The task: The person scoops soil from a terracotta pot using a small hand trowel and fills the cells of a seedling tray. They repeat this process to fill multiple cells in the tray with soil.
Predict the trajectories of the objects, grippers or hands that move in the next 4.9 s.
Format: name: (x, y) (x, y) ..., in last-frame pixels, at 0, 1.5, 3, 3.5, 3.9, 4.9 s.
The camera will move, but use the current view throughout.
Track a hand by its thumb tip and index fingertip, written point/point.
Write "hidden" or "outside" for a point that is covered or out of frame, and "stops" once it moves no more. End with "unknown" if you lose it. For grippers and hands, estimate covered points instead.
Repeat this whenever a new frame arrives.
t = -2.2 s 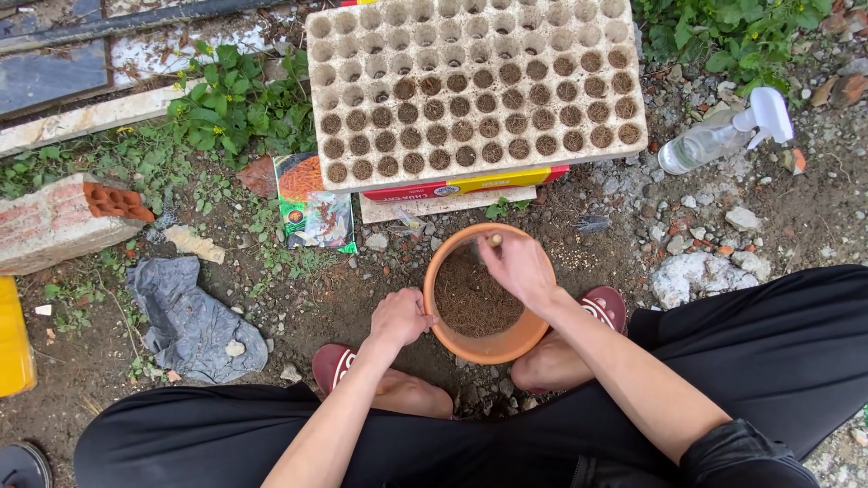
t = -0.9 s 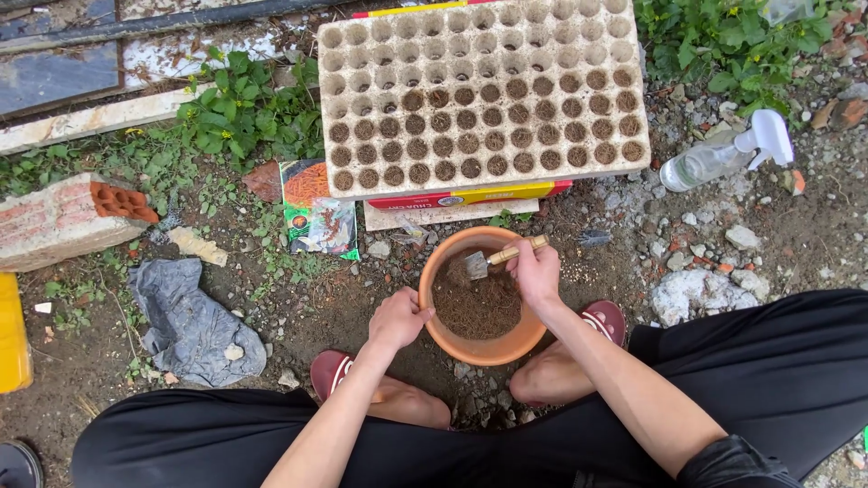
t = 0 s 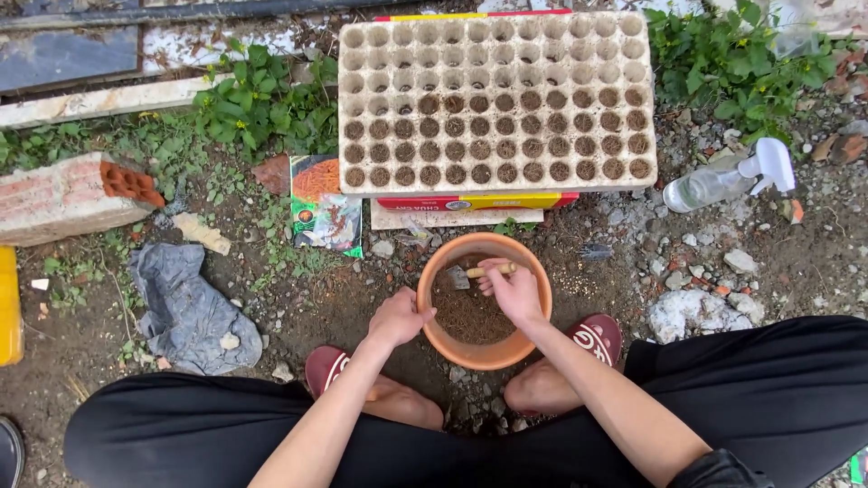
small hand trowel with wooden handle: (477, 272) (485, 270) (469, 124) (423, 74) (409, 47) (401, 83)
left hand: (434, 313)/(417, 305) (439, 319)/(418, 302) (343, 151)/(338, 128) (375, 111)/(381, 80) (365, 116)/(377, 76) (341, 226)/(316, 192)
right hand: (485, 268)/(478, 268) (507, 262)/(494, 264) (507, 120)/(493, 120) (443, 61)/(436, 67) (419, 43)/(416, 40) (417, 89)/(409, 78)

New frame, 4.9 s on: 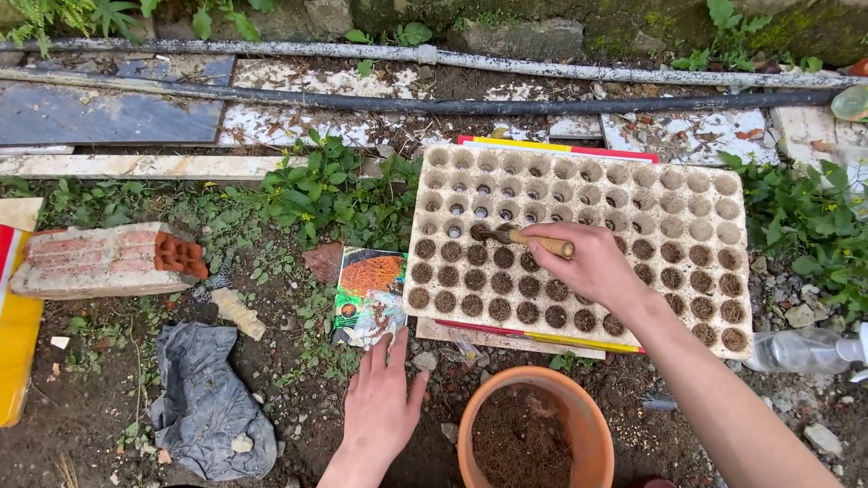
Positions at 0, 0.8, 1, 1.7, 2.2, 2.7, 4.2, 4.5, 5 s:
small hand trowel with wooden handle: (515, 237) (506, 225) (570, 207) (547, 200) (494, 225) (489, 217) stops
left hand: (420, 377)/(397, 330) (428, 379)/(401, 332) (430, 380)/(403, 332) (437, 388)/(411, 335) (440, 387)/(416, 334) (440, 391)/(416, 340) stops
right hand: (533, 248)/(524, 233) (524, 229)/(512, 217) (615, 218)/(597, 209) (526, 223)/(526, 219) (485, 231)/(492, 225) (485, 225)/(505, 247) (485, 222)/(496, 233) (486, 226)/(498, 230) (479, 223)/(487, 232)

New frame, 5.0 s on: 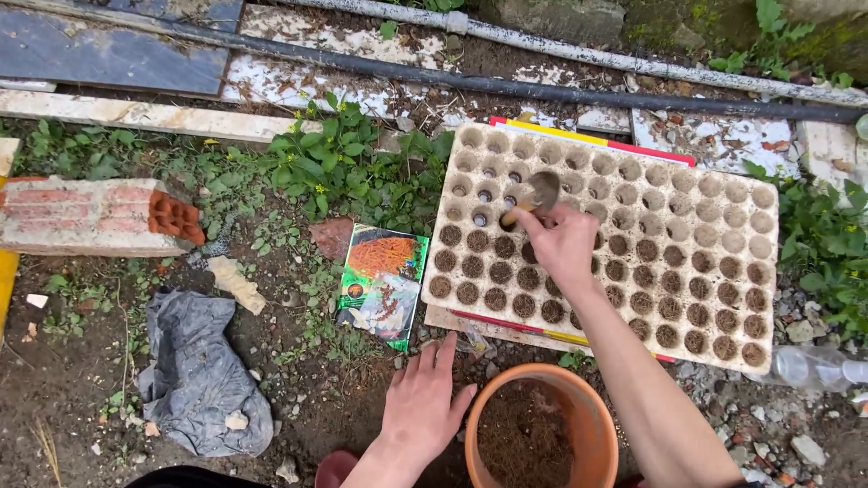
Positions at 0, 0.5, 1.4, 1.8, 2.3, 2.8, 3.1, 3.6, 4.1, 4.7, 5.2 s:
small hand trowel with wooden handle: (528, 203) (526, 210) (529, 202) (642, 207) (633, 459) (644, 441) (636, 414) (576, 400) (556, 397) (546, 405) (533, 416)
left hand: (468, 388)/(445, 332) (466, 387)/(442, 334) (463, 394)/(438, 385) (468, 382)/(446, 415) (469, 418)/(485, 421) (492, 452)/(502, 406) (485, 429)/(483, 388) (494, 439)/(474, 412) (492, 435)/(472, 407) (480, 429)/(464, 408) (469, 438)/(467, 414)
right hand: (515, 210)/(522, 220) (522, 216)/(533, 229) (518, 209)/(528, 218) (619, 222)/(611, 223) outside/(636, 462) (670, 463)/(628, 436) (637, 416)/(636, 421) (579, 415)/(570, 396) (573, 401)/(561, 387) (559, 407)/(551, 399) (550, 413)/(538, 405)

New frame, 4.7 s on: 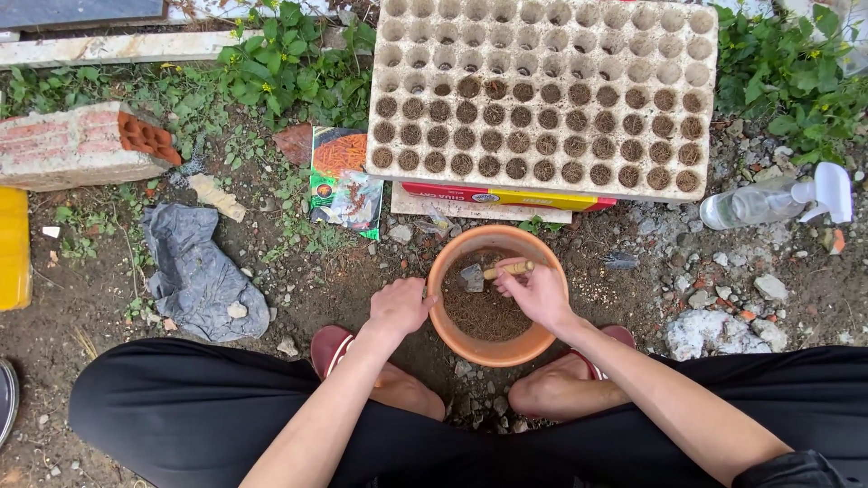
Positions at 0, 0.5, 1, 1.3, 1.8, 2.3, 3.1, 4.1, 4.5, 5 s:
small hand trowel with wooden handle: (491, 274) (477, 282) (480, 294) (486, 294) (483, 299) (517, 267) (495, 61) (447, 95) (442, 86) (638, 151)
left hand: (430, 299)/(419, 288) (420, 308)/(422, 293) (415, 309)/(421, 303) (411, 307)/(414, 298) (410, 295)/(407, 277) (398, 265)/(393, 247) (375, 243)/(372, 210) (389, 235)/(385, 205) (391, 240)/(386, 212) (377, 62)/(388, 51)
right hand: (502, 273)/(496, 269) (491, 277)/(482, 274) (492, 287)/(484, 286) (501, 284)/(492, 282) (497, 291)/(487, 289) (546, 253)/(526, 255) (530, 52)/(513, 48) (465, 115)/(445, 99) (458, 110)/(442, 86) (655, 171)/(658, 148)

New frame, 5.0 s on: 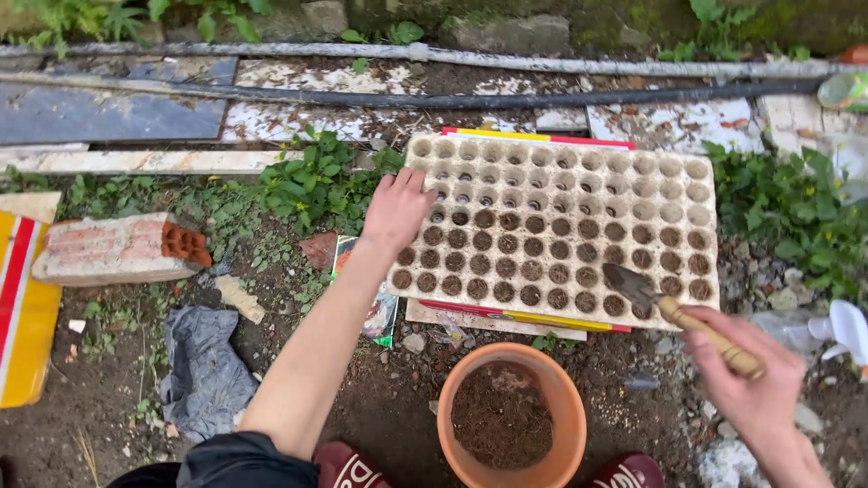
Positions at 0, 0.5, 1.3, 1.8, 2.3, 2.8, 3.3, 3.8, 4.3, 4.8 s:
small hand trowel with wooden handle: (670, 309) (741, 295) (610, 354) (575, 392) (536, 242) (467, 211) (466, 213) (465, 212) (467, 206) (466, 205)
left hand: (416, 204)/(426, 193) (388, 195)/(388, 205) (513, 399)/(513, 416) (534, 454)/(523, 443) (434, 457)/(454, 398) (439, 412)/(433, 357) (439, 447)/(444, 395) (469, 436)/(425, 473) (450, 463)/(454, 401) (477, 463)/(456, 442)
right hand: (690, 332)/(690, 309) (774, 366)/(756, 303) (600, 407)/(596, 356) (549, 420)/(537, 400) (523, 253)/(531, 251) (461, 220)/(465, 216) (458, 218)/(473, 207) (458, 217)/(463, 217) (457, 211)/(462, 211) (456, 211)/(460, 204)

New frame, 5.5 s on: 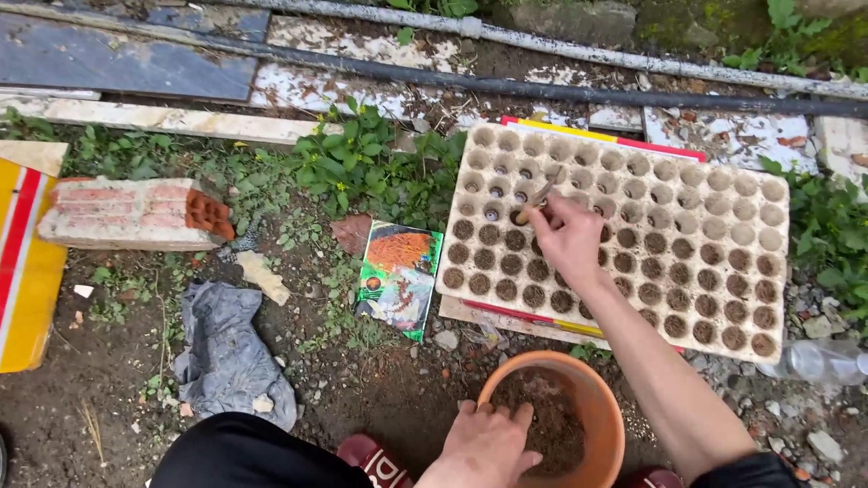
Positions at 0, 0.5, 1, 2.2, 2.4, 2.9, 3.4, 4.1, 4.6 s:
small hand trowel with wooden handle: (541, 197) (535, 199) (550, 192) (539, 204) (645, 233) (731, 353) (742, 363) (747, 361) (768, 363)
left hand: (535, 459)/(518, 418) (526, 462)/(513, 426) (519, 462)/(512, 416) (461, 280)/(425, 249) (353, 276)/(353, 251) (388, 304)/(388, 292) (391, 305)/(387, 299) (384, 292)/(382, 294) (516, 209)/(512, 209)
right hand: (528, 209)/(534, 197) (526, 211)/(534, 203) (539, 203)/(540, 198) (533, 215)/(539, 212) (619, 243)/(624, 228) (748, 355)/(743, 346) (728, 366)/(729, 358) (721, 370)/(725, 361) (739, 372)/(744, 361)

